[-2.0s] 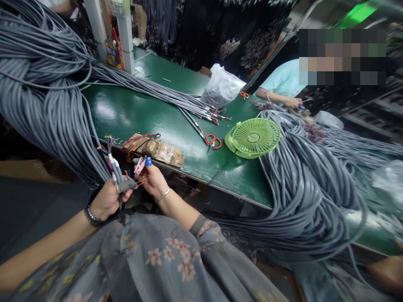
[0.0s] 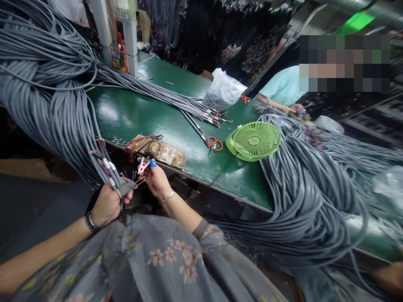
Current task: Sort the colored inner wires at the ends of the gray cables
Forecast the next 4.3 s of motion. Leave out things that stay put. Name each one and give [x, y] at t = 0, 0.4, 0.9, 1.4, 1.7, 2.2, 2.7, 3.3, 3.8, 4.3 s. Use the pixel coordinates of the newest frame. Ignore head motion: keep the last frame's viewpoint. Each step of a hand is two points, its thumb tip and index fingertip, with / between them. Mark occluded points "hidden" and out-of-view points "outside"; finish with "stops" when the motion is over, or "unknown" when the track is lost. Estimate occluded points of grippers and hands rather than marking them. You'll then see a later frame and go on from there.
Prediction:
bunch of gray cables with colored wire ends: [115, 176] [118, 172] [114, 180] [114, 176] [114, 176] [112, 178] [113, 178] [114, 178] [111, 182] [129, 190]
left hand: [139, 184]/[130, 187] [140, 180]/[133, 183] [137, 185]/[128, 188] [135, 180]/[128, 182] [136, 181]/[128, 183] [134, 182]/[128, 183] [137, 181]/[129, 184] [135, 182]/[130, 184] [134, 184]/[126, 187] [142, 197]/[135, 199]
right hand: [147, 154]/[140, 164] [144, 152]/[140, 162] [147, 153]/[140, 162] [144, 153]/[138, 162] [148, 153]/[139, 162] [146, 154]/[140, 164] [145, 152]/[139, 162] [145, 152]/[139, 161] [149, 156]/[136, 171] [129, 188]/[136, 187]

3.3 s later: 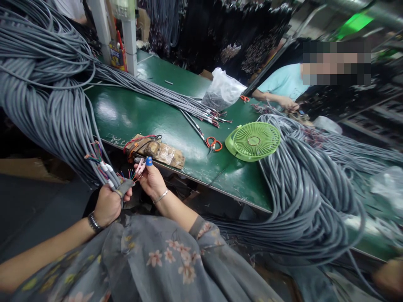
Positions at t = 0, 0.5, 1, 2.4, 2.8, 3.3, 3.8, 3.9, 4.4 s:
bunch of gray cables with colored wire ends: [113, 179] [110, 183] [128, 190] [112, 181] [112, 181] [112, 177] [115, 177] [115, 177] [111, 182]
left hand: [134, 182]/[129, 185] [133, 185]/[125, 187] [140, 198]/[134, 200] [132, 185]/[125, 189] [132, 184]/[125, 189] [134, 183]/[127, 186] [137, 181]/[130, 186] [137, 181]/[130, 186] [134, 185]/[128, 189]
right hand: [144, 152]/[138, 162] [148, 156]/[135, 172] [128, 189]/[135, 188] [125, 181]/[133, 183] [125, 180]/[133, 183] [148, 156]/[139, 170] [144, 152]/[138, 163] [144, 152]/[138, 163] [149, 154]/[138, 165]

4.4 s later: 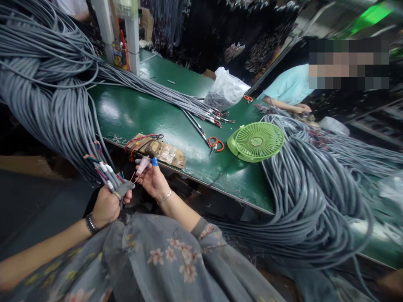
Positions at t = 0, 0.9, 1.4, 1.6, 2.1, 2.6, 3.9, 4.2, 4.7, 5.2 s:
bunch of gray cables with colored wire ends: [112, 180] [122, 185] [111, 181] [114, 178] [114, 178] [114, 175] [116, 175] [118, 173] [118, 174] [115, 178]
left hand: [135, 184]/[129, 187] [140, 193]/[130, 199] [135, 186]/[128, 189] [137, 185]/[129, 190] [135, 184]/[128, 188] [137, 181]/[131, 183] [139, 182]/[132, 187] [140, 181]/[134, 186] [140, 182]/[133, 186] [138, 187]/[129, 192]
right hand: [151, 153]/[139, 164] [127, 185]/[135, 184] [143, 164]/[138, 173] [138, 165]/[137, 173] [132, 176]/[139, 180] [143, 156]/[144, 167] [143, 154]/[140, 165] [144, 155]/[141, 164] [146, 154]/[139, 164] [144, 166]/[140, 174]

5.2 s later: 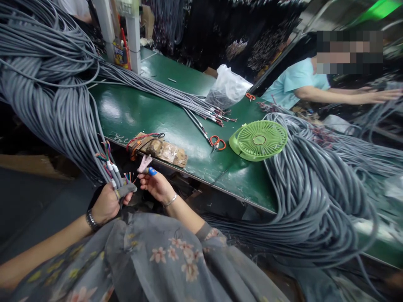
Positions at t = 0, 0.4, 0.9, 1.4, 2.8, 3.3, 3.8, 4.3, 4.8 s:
bunch of gray cables with colored wire ends: [117, 177] [117, 179] [121, 182] [118, 179] [120, 174] [119, 179] [137, 196] [135, 203] [103, 194]
left hand: [139, 186]/[131, 190] [139, 187]/[131, 190] [141, 189]/[128, 194] [139, 185]/[131, 191] [141, 181]/[131, 186] [140, 180]/[138, 185] [149, 204]/[143, 206] [146, 215]/[140, 218] [109, 184]/[107, 185]
right hand: [145, 165]/[142, 173] [137, 182]/[137, 181] [130, 182]/[138, 183] [133, 177]/[140, 181] [150, 151]/[140, 164] [147, 166]/[148, 175] [139, 191]/[135, 189] [138, 203]/[136, 200] [137, 190]/[135, 190]

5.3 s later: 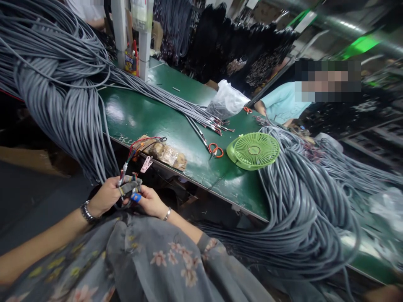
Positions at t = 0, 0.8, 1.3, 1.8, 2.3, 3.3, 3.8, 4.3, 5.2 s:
bunch of gray cables with colored wire ends: [125, 185] [125, 187] [128, 189] [122, 184] [123, 183] [126, 186] [125, 185] [126, 186] [129, 175]
left hand: [142, 188]/[137, 188] [140, 191]/[132, 194] [143, 196]/[134, 200] [139, 185]/[131, 191] [139, 186]/[131, 191] [142, 192]/[132, 199] [139, 192]/[130, 200] [141, 191]/[133, 201] [146, 181]/[137, 187]
right hand: [131, 197]/[129, 196] [127, 184]/[136, 186] [129, 183]/[139, 186] [133, 182]/[136, 181] [134, 179]/[140, 184] [134, 181]/[140, 183] [142, 177]/[141, 180] [132, 183]/[138, 185] [151, 152]/[142, 165]

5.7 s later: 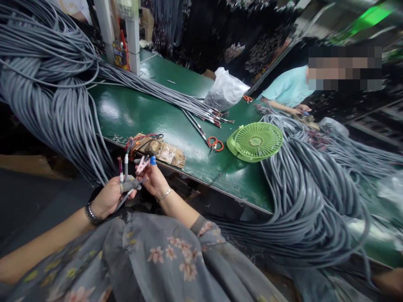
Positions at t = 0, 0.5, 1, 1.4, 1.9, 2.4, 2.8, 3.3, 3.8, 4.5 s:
bunch of gray cables with colored wire ends: [125, 178] [122, 180] [124, 179] [119, 183] [125, 187] [123, 185] [123, 185] [122, 185] [122, 185] [119, 183]
left hand: [142, 184]/[134, 191] [140, 182]/[134, 190] [141, 180]/[134, 188] [136, 187]/[130, 194] [141, 192]/[134, 199] [139, 189]/[132, 195] [140, 189]/[130, 196] [139, 188]/[132, 195] [139, 191]/[129, 199] [137, 185]/[130, 192]
right hand: [150, 150]/[138, 163] [148, 152]/[139, 162] [147, 150]/[138, 161] [146, 166]/[138, 175] [132, 183]/[138, 184] [132, 180]/[139, 182] [131, 180]/[135, 183] [132, 178]/[135, 182] [131, 185]/[135, 184] [146, 168]/[147, 176]

